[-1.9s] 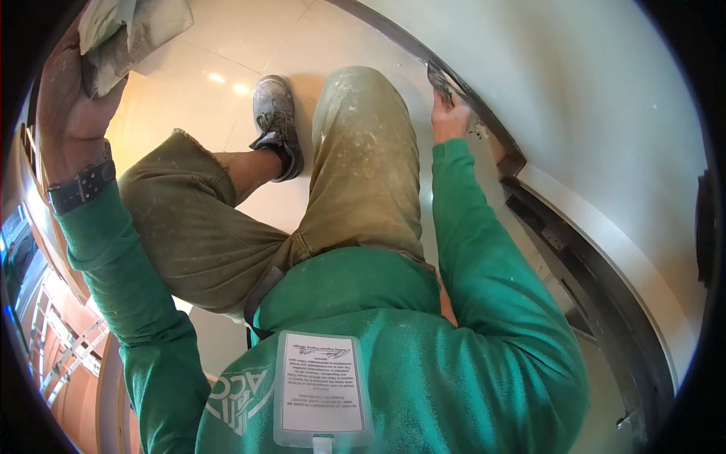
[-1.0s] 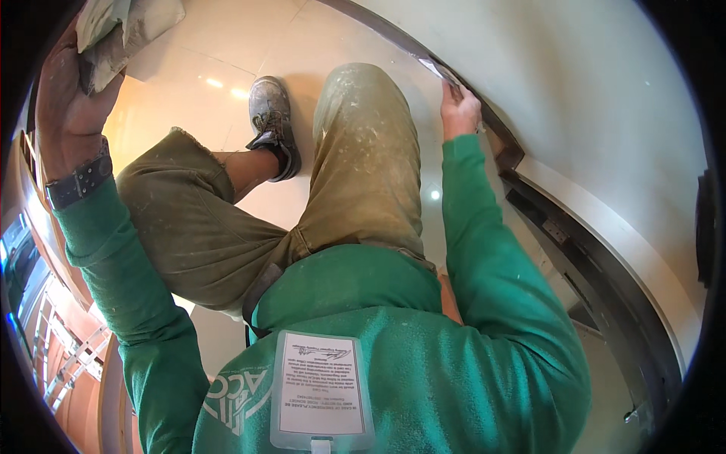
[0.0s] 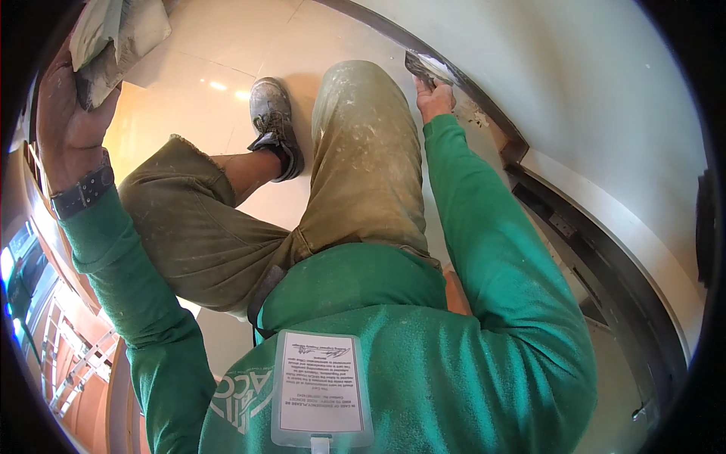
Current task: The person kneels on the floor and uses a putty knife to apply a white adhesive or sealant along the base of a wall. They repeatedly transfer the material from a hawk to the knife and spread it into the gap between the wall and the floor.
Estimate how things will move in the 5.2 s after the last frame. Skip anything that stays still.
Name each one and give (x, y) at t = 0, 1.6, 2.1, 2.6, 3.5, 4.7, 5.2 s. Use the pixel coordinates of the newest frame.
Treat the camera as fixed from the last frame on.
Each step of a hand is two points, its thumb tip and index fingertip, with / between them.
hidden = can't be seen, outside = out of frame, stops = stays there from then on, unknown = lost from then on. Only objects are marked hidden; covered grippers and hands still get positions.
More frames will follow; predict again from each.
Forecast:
metal plate holding white putty: (116, 43) (118, 37) (138, 15) (140, 9) (279, 1) (152, 17) (134, 24)
flat steel putty knife: (429, 68) (463, 112) (463, 88) (445, 56) (483, 39) (462, 143) (469, 117)
right hand: (438, 81)/(436, 75) (467, 118)/(477, 116) (448, 85)/(457, 80) (420, 64)/(424, 59) (475, 88)/(492, 51) (462, 146)/(458, 144) (450, 120)/(444, 124)

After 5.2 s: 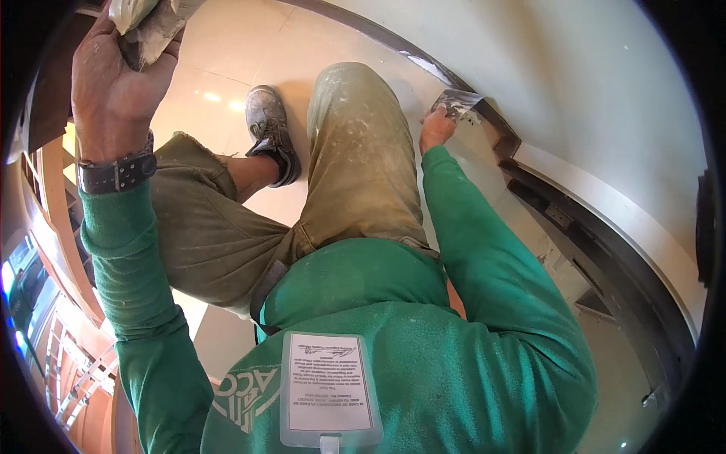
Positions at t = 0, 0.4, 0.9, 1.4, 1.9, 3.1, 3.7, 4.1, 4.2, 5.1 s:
metal plate holding white putty: (153, 17) (153, 22) (188, 8) (159, 16) (157, 16) (144, 26) (283, 0) outside outside outside
flat steel putty knife: (456, 103) (454, 91) (430, 66) (423, 84) (443, 103) (454, 124) (511, 66) (397, 70) (416, 71) (391, 131)
left hand: outside (111, 3)/outside outside outside outside unknown
right hand: (438, 107)/(433, 112) (426, 92)/(431, 90) (396, 66)/(399, 65) (410, 90)/(409, 91) (440, 109)/(439, 107) (449, 131)/(450, 128) (474, 90)/(501, 60) (399, 73)/(392, 23) (420, 74)/(423, 28) (411, 147)/(407, 120)

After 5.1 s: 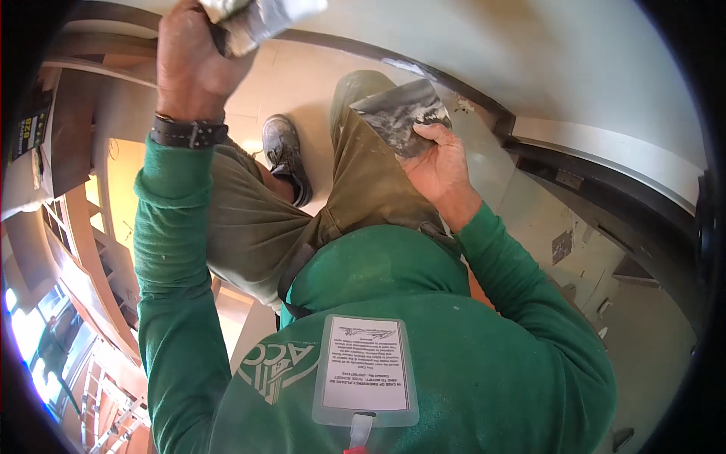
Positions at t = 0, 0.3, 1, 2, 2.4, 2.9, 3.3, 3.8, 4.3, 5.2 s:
metal plate holding white putty: (259, 15) (200, 36) (243, 22) (395, 52) (391, 61) (372, 7) outside outside (328, 4) (321, 4)
flat steel putty knife: (405, 116) (423, 125) (409, 110) (486, 115) (467, 99) (498, 117) (476, 164) (482, 143) (485, 132) (473, 168)
left hand: outside outside (189, 2)/outside (396, 15)/(392, 37) (397, 25)/(389, 52) outside outside outside outside outside
right hand: (422, 124)/(414, 105) (441, 133)/(433, 120) (426, 117)/(412, 104) (508, 151)/(499, 123) (479, 136)/(453, 114) (509, 132)/(505, 106) (487, 167)/(492, 161) (489, 145)/(494, 146) (497, 135)/(496, 132) (483, 170)/(488, 165)

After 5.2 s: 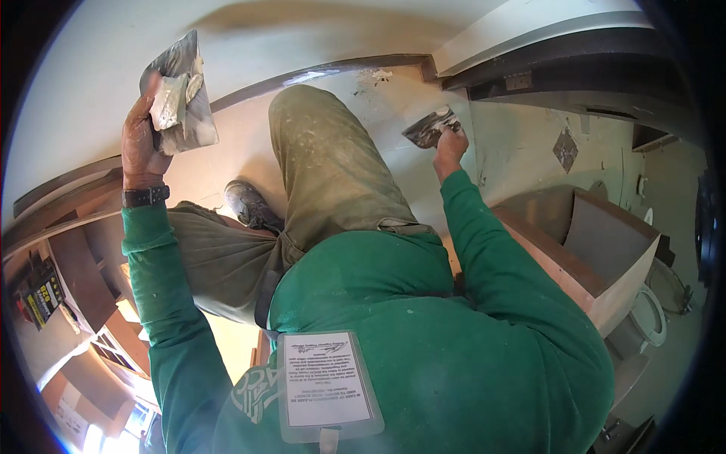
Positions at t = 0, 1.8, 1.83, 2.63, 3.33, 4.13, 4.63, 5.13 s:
metal plate holding white putty: (181, 98) (218, 116) (216, 115) (179, 105) (179, 108) (180, 104) stops
flat steel putty knife: (432, 127) (263, 112) (264, 115) (432, 105) (438, 80) (432, 101) (434, 79) (437, 125)
left hand: (147, 91)/(166, 73) (197, 97)/(207, 106) (195, 94)/(205, 108) (146, 102)/(161, 83) (146, 103)/(162, 86) (150, 102)/(164, 84) stops
right hand: (441, 123)/(446, 114) (302, 118)/(266, 129) (302, 119)/(267, 131) (444, 101)/(448, 99) (453, 74)/(454, 71) (444, 98)/(448, 96) (452, 70)/(452, 68) (453, 122)/(456, 119)

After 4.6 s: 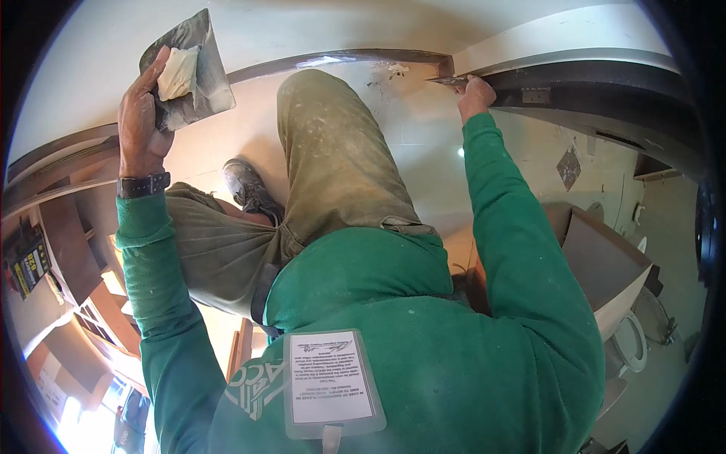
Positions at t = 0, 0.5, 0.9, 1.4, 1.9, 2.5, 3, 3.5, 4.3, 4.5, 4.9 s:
metal plate holding white putty: (188, 73) (188, 71) (193, 71) (228, 80) (238, 87) (195, 76) stops
flat steel putty knife: (450, 81) (447, 128) (432, 114) (315, 61) (290, 68) (444, 105) (453, 89) (464, 85) (474, 94) (472, 86) (457, 83)
left hand: (155, 67)/(173, 50) (158, 65)/(176, 47) (165, 62)/(184, 48) (203, 58)/(224, 58) (210, 77)/(225, 59) (160, 67)/(179, 51) (158, 72)/(175, 54) (158, 71)/(177, 53) (156, 73)/(172, 55) (153, 72)/(169, 55) (159, 70)/(176, 52)
right hand: (470, 75)/(470, 73) (464, 127)/(467, 124) (449, 114)/(453, 109) (360, 73)/(316, 64) (324, 84)/(283, 88) (458, 102)/(461, 95) (466, 86)/(468, 84) (476, 79)/(477, 78) (471, 102)/(474, 103) (463, 93)/(470, 95) (444, 90)/(452, 86)

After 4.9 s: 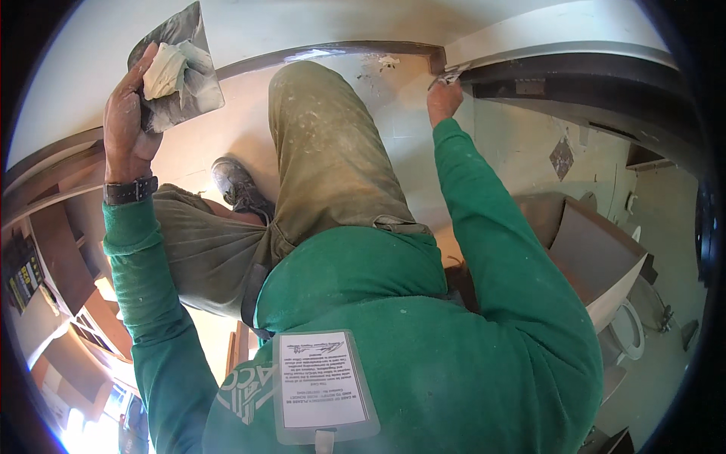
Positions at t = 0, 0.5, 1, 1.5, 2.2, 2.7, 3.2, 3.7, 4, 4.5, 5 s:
metal plate holding white putty: (177, 72) (176, 71) (181, 66) (177, 69) (178, 67) (191, 68) (219, 73) (206, 71) (191, 74) (192, 78) (191, 81)
flat steel putty knife: (450, 75) (464, 78) (449, 77) (456, 77) (462, 93) (419, 89) (273, 79) (392, 43) (441, 78) (468, 84) (466, 80)
left hand: (145, 66)/(162, 48) (141, 65)/(160, 46) (145, 61)/(165, 43) (141, 61)/(160, 43) (141, 58)/(160, 42) (154, 58)/(180, 43) (186, 74)/(216, 51) (154, 78)/(173, 51) (146, 78)/(165, 52) (150, 83)/(166, 60) (149, 86)/(165, 60)
right hand: (437, 82)/(445, 78) (453, 87)/(461, 84) (444, 86)/(449, 82) (451, 80)/(455, 79) (463, 99)/(472, 95) (424, 99)/(428, 94) (313, 114)/(282, 81) (402, 60)/(402, 43) (445, 86)/(451, 88) (460, 92)/(466, 96) (463, 86)/(466, 90)

